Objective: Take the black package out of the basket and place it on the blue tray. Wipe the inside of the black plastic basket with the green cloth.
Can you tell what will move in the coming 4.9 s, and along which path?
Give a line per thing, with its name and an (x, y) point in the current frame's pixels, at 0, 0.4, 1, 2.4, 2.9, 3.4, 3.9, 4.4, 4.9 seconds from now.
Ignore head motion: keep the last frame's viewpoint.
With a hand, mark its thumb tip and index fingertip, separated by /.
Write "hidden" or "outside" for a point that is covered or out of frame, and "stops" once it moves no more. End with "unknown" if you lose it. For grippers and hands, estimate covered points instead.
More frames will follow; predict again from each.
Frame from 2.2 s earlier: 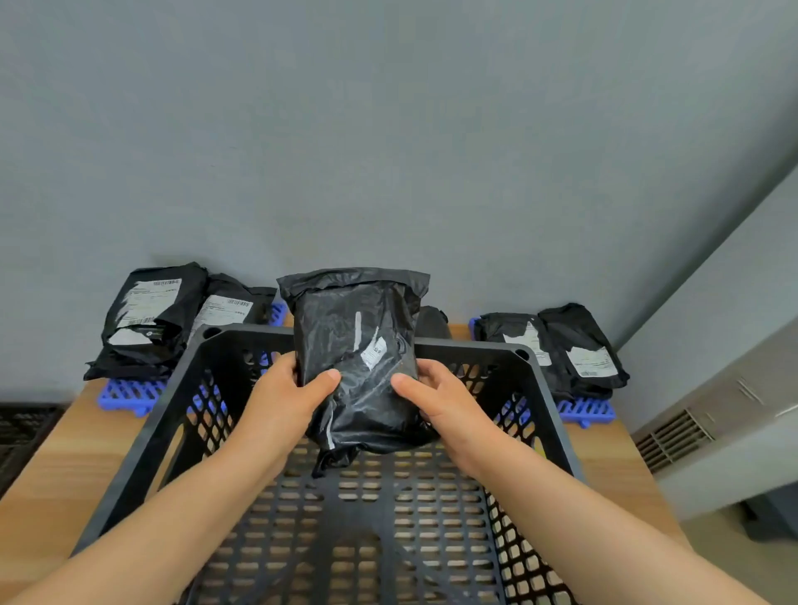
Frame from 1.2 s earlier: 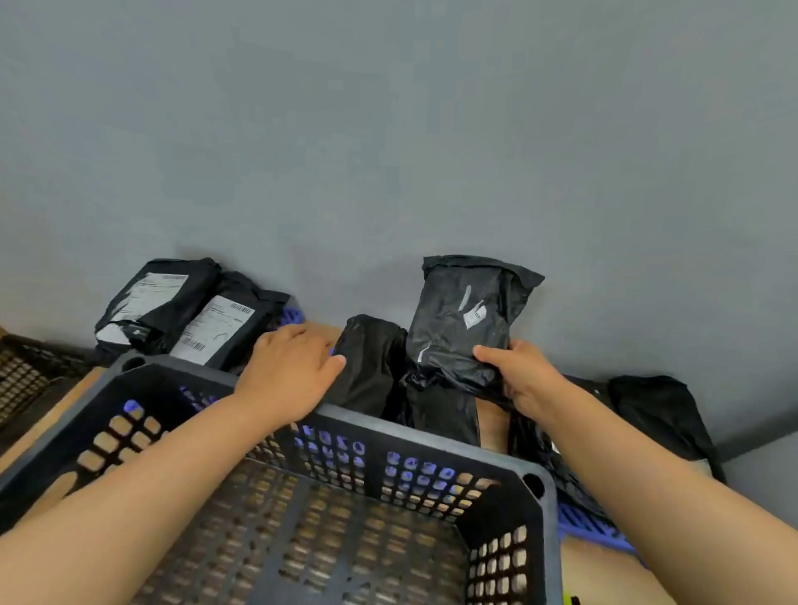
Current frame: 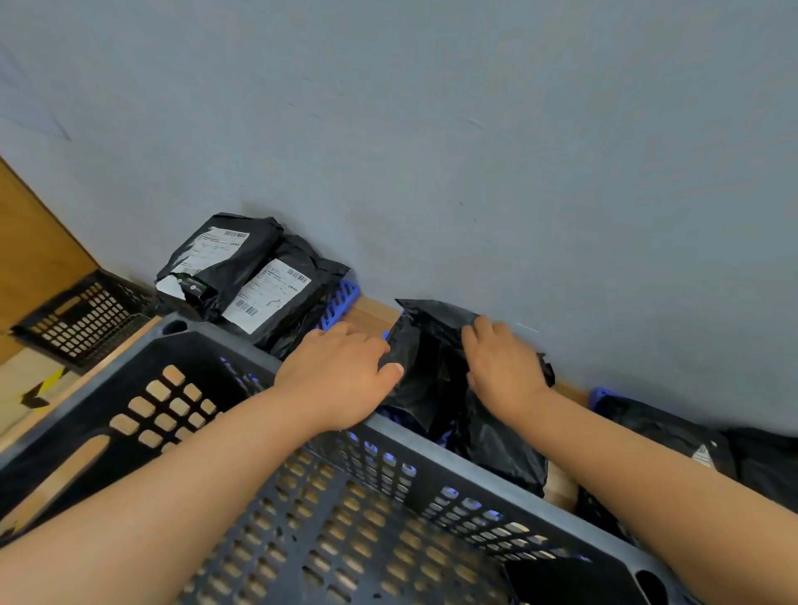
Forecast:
black plastic package with torn label remnants: (455, 352) (436, 364) (436, 359) (436, 345) stops
left hand: (400, 357)/(391, 342) (399, 354)/(386, 357) (398, 354)/(393, 343) (392, 351)/(381, 377) (404, 371)/(408, 368) outside/(416, 531) outside outside outside
right hand: (482, 389)/(477, 353) (441, 373)/(467, 330) (473, 354)/(480, 354) (476, 381)/(471, 334) (499, 547)/(495, 471) outside outside outside outside

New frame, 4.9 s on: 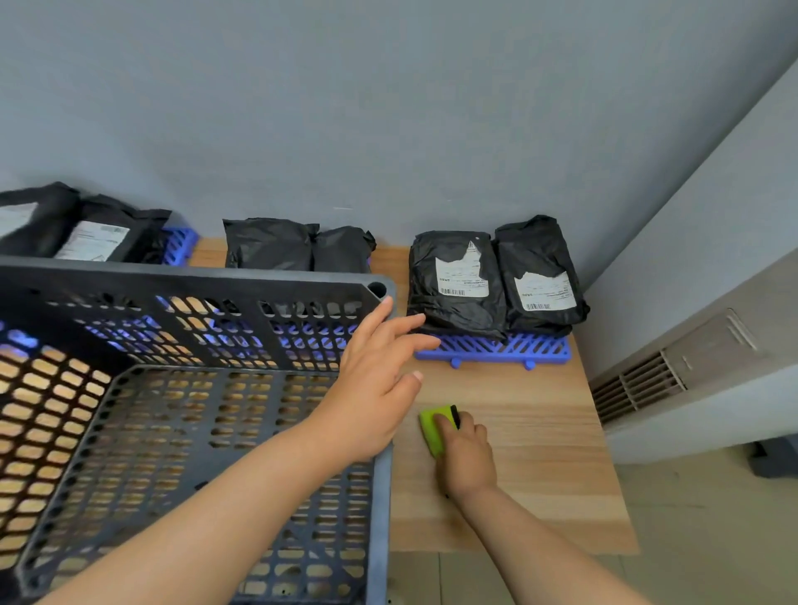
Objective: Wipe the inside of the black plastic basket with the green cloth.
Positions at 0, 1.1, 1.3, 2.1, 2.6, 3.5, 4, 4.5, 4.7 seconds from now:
green cloth: (439, 432) (395, 277) (399, 274) (221, 256) (111, 267) (21, 427) (17, 444) (91, 347) (113, 318)
left hand: (414, 369)/(439, 339) (143, 267)/(165, 237) (7, 263)/(26, 233) outside outside outside outside outside outside
right hand: (449, 445)/(437, 409) (307, 297)/(338, 250) (286, 288)/(317, 246) (29, 284)/(32, 214) outside outside outside outside outside

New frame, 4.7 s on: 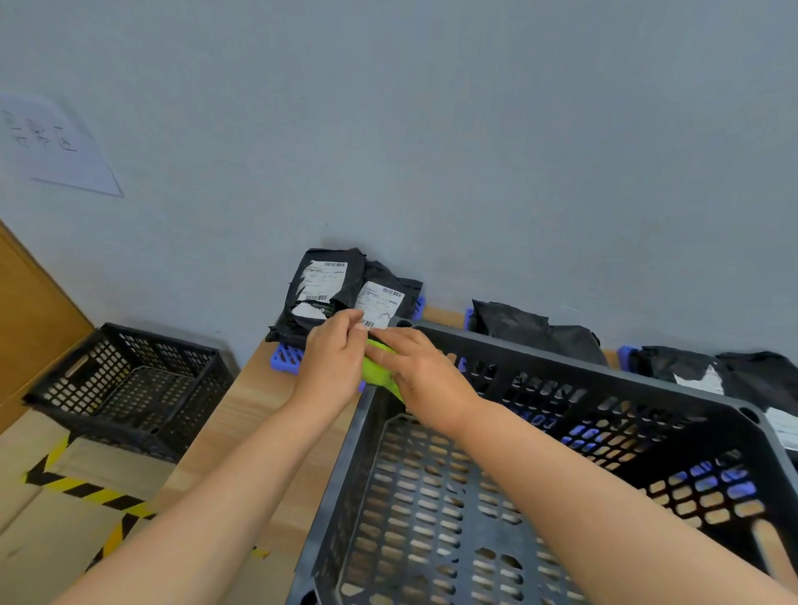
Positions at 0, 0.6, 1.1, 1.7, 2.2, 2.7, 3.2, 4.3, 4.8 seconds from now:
green cloth: (378, 368) (456, 326) (568, 364) (705, 402) (757, 440) outside outside outside outside
left hand: (355, 324)/(360, 310) (445, 320)/(448, 288) (544, 375)/(552, 335) (660, 440)/(662, 395) (682, 504)/(676, 458) (723, 571)/(718, 517) outside/(667, 548) (366, 501)/(391, 481) (355, 504)/(389, 487)
right hand: (400, 373)/(362, 342) (462, 354)/(464, 323) (571, 398)/(582, 352) (732, 421)/(724, 374) outside/(737, 421) outside/(778, 511) outside outside outside

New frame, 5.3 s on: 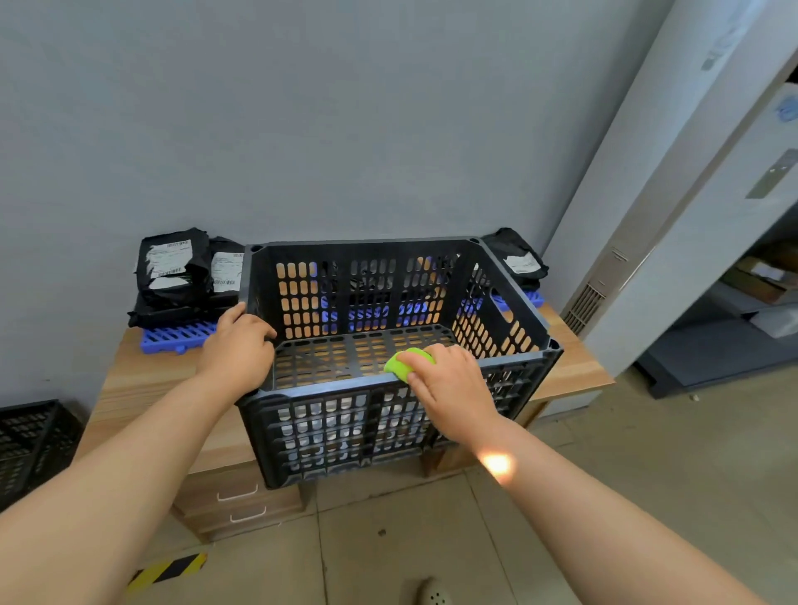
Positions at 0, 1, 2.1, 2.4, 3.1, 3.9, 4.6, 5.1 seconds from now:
green cloth: (407, 364) (532, 295) (467, 239) (456, 224) (278, 254) (263, 314) (271, 347) (261, 298)
left hand: (264, 335)/(274, 327) (438, 267)/(436, 252) (417, 254)/(411, 235) (376, 251)/(365, 231) (240, 269)/(236, 251) (243, 255)/(244, 235) (241, 260)/(243, 239) (243, 257)/(244, 242)
right hand: (412, 368)/(402, 355) (543, 306)/(521, 288) (486, 246)/(460, 223) (470, 227)/(448, 211) (281, 254)/(276, 236) (265, 312)/(268, 295) (275, 347)/(274, 329) (254, 299)/(259, 269)

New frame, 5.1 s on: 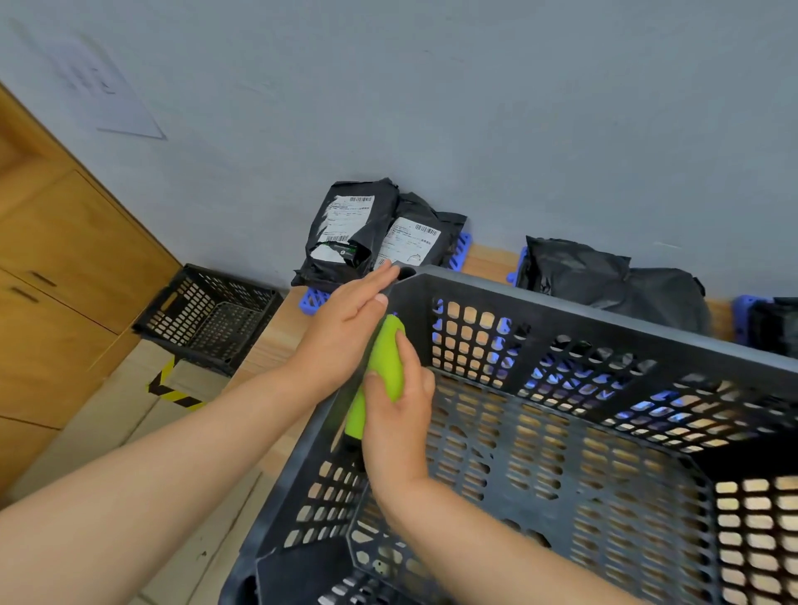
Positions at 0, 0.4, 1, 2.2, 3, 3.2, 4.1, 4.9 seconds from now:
green cloth: (379, 374) (374, 383) (393, 421) (356, 431) (365, 471) (350, 482) (354, 507) (323, 534)
left hand: (380, 295)/(396, 265) (385, 306)/(394, 264) (383, 305)/(392, 263) (377, 335)/(385, 286) (367, 329)/(382, 288) stops
right hand: (370, 370)/(395, 324) (374, 387)/(391, 339) (395, 424)/(409, 387) (353, 433)/(377, 380) (366, 468)/(380, 422) (342, 477)/(361, 422) (354, 497)/(363, 468) (300, 535)/(331, 500)

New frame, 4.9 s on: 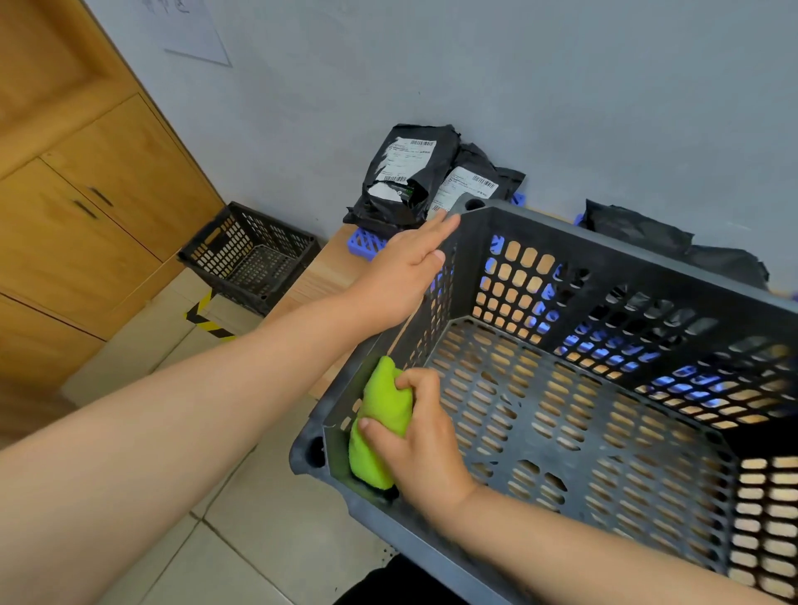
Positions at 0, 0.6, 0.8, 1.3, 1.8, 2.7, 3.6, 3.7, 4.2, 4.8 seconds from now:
green cloth: (379, 420) (366, 442) (374, 449) (420, 415) (462, 256) (372, 399) (437, 317) (437, 306) (457, 291) (403, 378)
left hand: (434, 252)/(451, 215) (436, 251)/(453, 214) (434, 251)/(451, 213) (435, 240)/(440, 208) (419, 239)/(424, 221) (429, 233)/(434, 220) (433, 240)/(422, 271) (431, 242)/(423, 271) (433, 241)/(418, 266) (436, 240)/(423, 264)
right hand: (357, 420)/(390, 392) (367, 467)/(364, 433) (376, 468)/(373, 446) (429, 416)/(423, 388) (442, 271)/(459, 241) (382, 415)/(366, 388) (441, 327)/(436, 300) (448, 314)/(443, 287) (454, 300)/(455, 273) (395, 399)/(400, 371)

